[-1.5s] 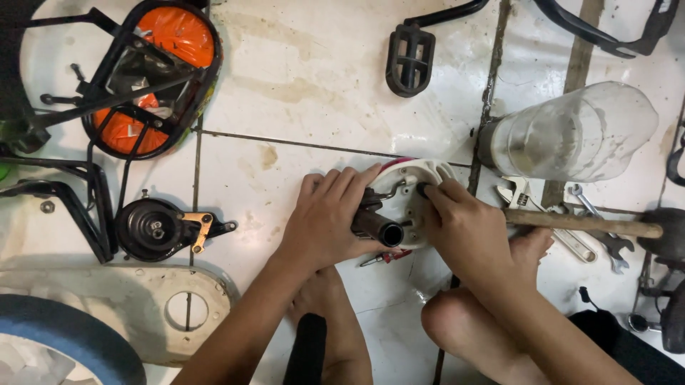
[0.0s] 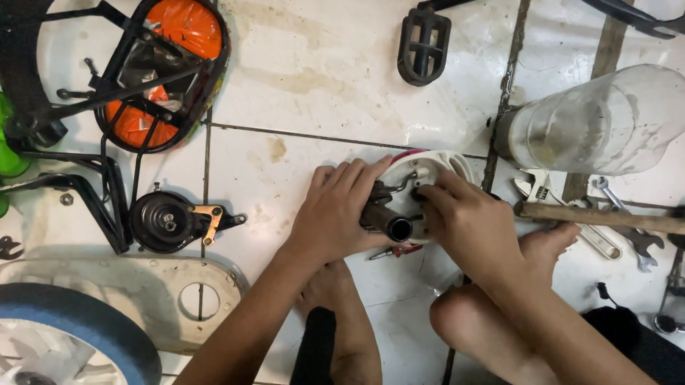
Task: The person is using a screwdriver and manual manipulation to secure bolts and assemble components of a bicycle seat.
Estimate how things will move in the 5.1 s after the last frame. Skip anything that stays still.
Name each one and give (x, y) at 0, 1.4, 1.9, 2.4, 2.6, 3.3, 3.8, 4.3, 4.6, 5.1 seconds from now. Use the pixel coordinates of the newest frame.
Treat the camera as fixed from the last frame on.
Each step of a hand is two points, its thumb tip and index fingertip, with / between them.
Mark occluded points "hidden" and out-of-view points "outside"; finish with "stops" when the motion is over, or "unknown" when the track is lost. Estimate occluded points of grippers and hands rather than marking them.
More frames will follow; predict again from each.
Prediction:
small black brush: (422, 197) (431, 206) (430, 216) (431, 213) (440, 193) (437, 180) (440, 179) (450, 196) (450, 211) (451, 204)
left hand: (392, 239)/(394, 159) (400, 244)/(394, 160) (399, 244)/(394, 162) (406, 249)/(396, 160) (403, 247)/(397, 162) (407, 250)/(392, 160) (407, 248)/(390, 161) (404, 248)/(395, 158) stops
right hand: (432, 198)/(424, 191) (435, 203)/(424, 197) (429, 217)/(423, 213) (425, 215)/(427, 214) (445, 189)/(433, 187) (432, 180)/(431, 168) (438, 177)/(435, 169) (443, 196)/(446, 193) (443, 211)/(441, 208) (445, 203)/(437, 198)

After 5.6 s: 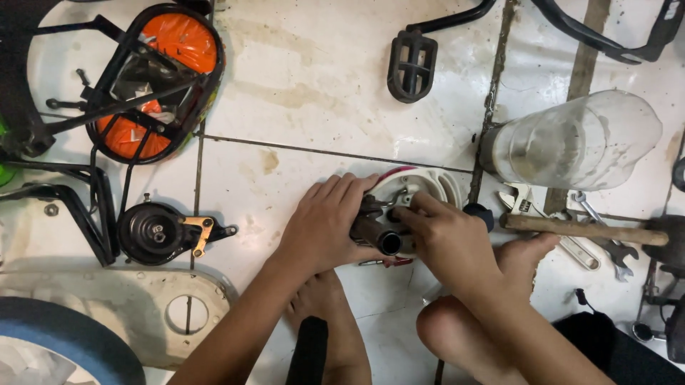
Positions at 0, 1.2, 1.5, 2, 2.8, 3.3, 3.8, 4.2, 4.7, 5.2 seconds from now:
pink and white bicycle saddle with seat post: (394, 210) (394, 215) (393, 212) (394, 219) (391, 220) (388, 223) (388, 217) (389, 211) (393, 216) (393, 215)
small black brush: (398, 217) (416, 213) (396, 229) (393, 243) (406, 222) (405, 218) (409, 217) (400, 211) (426, 219) (409, 199)
left hand: (384, 260)/(377, 178) (383, 261)/(376, 178) (380, 253)/(377, 183) (368, 227)/(385, 190) (378, 252)/(377, 184) (374, 250)/(375, 184) (375, 257)/(373, 181) (381, 255)/(371, 185) stops
right hand: (414, 217)/(400, 217) (430, 220)/(417, 210) (415, 233)/(399, 227) (405, 246)/(395, 236) (422, 250)/(401, 225) (418, 253)/(401, 216) (408, 252)/(401, 214) (402, 242)/(394, 213) (415, 225)/(426, 212) (412, 209)/(404, 183)

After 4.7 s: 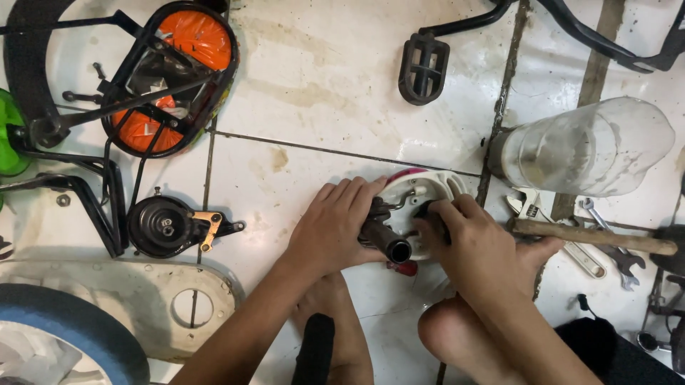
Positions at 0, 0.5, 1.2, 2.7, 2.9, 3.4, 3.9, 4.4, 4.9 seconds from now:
pink and white bicycle saddle with seat post: (402, 214) (402, 213) (406, 217) (393, 172) (393, 174) (393, 170) (391, 177) (394, 178) (385, 179)
small black brush: (435, 218) (420, 198) (444, 202) (452, 201) (449, 197) (420, 193) (372, 222) (388, 190) (382, 198)
left hand: (394, 258)/(384, 182) (392, 254)/(385, 182) (384, 232)/(391, 186) (388, 240)/(378, 216) (393, 246)/(385, 234) (388, 243)/(380, 235) (374, 248)/(378, 240) (379, 251)/(381, 245) (381, 257)/(373, 249)
right hand: (424, 224)/(435, 212) (422, 207)/(415, 181) (448, 206)/(456, 199) (443, 202)/(435, 187) (444, 203)/(433, 184) (414, 199)/(393, 181) (402, 247)/(367, 212) (413, 220)/(391, 188) (411, 206)/(384, 197)

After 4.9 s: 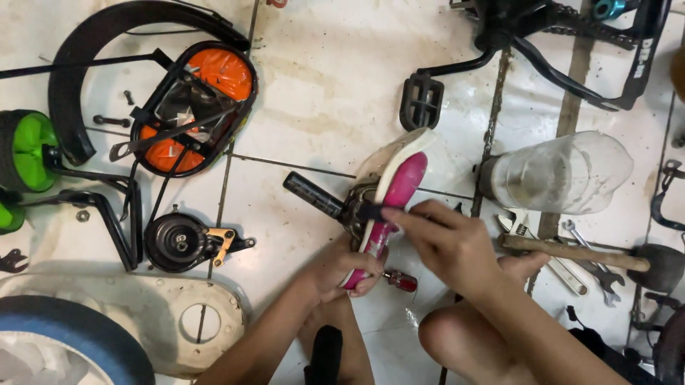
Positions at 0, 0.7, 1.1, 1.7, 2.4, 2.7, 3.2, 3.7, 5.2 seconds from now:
pink and white bicycle saddle with seat post: (387, 201) (389, 201) (397, 209) (401, 229) (363, 248) (365, 246) (372, 252) (374, 251) (379, 253)
small black brush: (385, 216) (397, 236) (383, 235) (434, 234) (441, 235) (466, 233) (469, 219) (465, 225) (447, 244)
left hand: (385, 271)/(377, 264) (363, 271)/(365, 277) (376, 278)/(388, 260) (376, 296)/(388, 273) (347, 321)/(358, 307) (351, 322)/(361, 307) (357, 319)/(361, 310) (359, 321)/(364, 315) (323, 304)/(341, 242)
right hand: (411, 224)/(388, 215) (398, 242)/(386, 231) (402, 250)/(395, 235) (432, 246)/(435, 223) (441, 250)/(435, 230) (452, 236)/(450, 215) (453, 220)/(470, 192) (455, 223)/(456, 197) (439, 250)/(427, 232)

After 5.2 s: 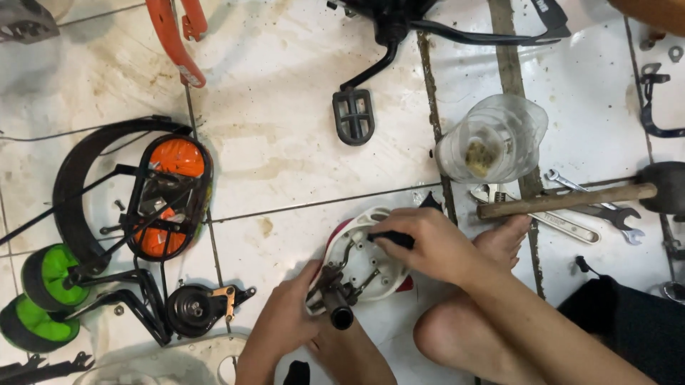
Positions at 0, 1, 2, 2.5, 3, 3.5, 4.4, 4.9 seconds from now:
pink and white bicycle saddle with seat post: (359, 262) (340, 244) (335, 225) (353, 217) (375, 214) (384, 208) (374, 209) (378, 219)
small black brush: (394, 237) (387, 232) (379, 212) (405, 227) (450, 254) (462, 226) (448, 220) (446, 221)
left hand: (316, 323)/(320, 263) (292, 275)/(310, 235) (268, 241)/(304, 198) (312, 262)/(306, 212) (332, 271)/(324, 227) (386, 261)/(348, 226) (371, 265)/(348, 223) (377, 275)/(353, 235)
right hand: (387, 246)/(372, 233) (383, 236)/(382, 228) (388, 229)/(377, 222) (406, 247)/(397, 216) (444, 257)/(430, 249) (451, 226)/(448, 210) (423, 221)/(429, 211) (433, 227)/(426, 213)

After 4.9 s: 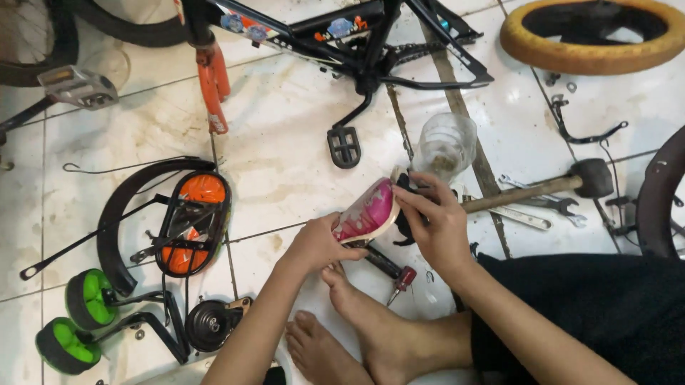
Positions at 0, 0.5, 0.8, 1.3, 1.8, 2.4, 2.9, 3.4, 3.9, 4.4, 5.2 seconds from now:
pink and white bicycle saddle with seat post: (366, 216) (370, 209) (370, 209) (365, 206) (368, 205) (369, 202) (376, 199) (371, 214) (368, 212) (372, 216) (368, 212)
small black brush: (408, 190) (414, 184) (420, 181) (408, 191) (403, 213) (399, 215) (408, 215) (404, 231) (409, 218) (422, 191) (390, 242)
left hand: (369, 258)/(348, 234) (369, 249)/(346, 225) (369, 249)/(348, 225) (365, 249)/(348, 225) (378, 248)/(345, 230) (382, 238)/(349, 223) (386, 236)/(360, 227) (376, 247)/(373, 253) (376, 249)/(374, 250) (379, 255)/(374, 254) (351, 237)/(360, 233)
right hand: (400, 197)/(393, 185) (404, 186)/(403, 173) (409, 180)/(406, 172) (397, 196)/(398, 184) (396, 219)/(391, 212) (397, 221)/(389, 213) (399, 220)/(400, 207) (400, 237)/(397, 221) (402, 224)/(399, 209) (411, 192)/(410, 179) (390, 251)/(384, 234)

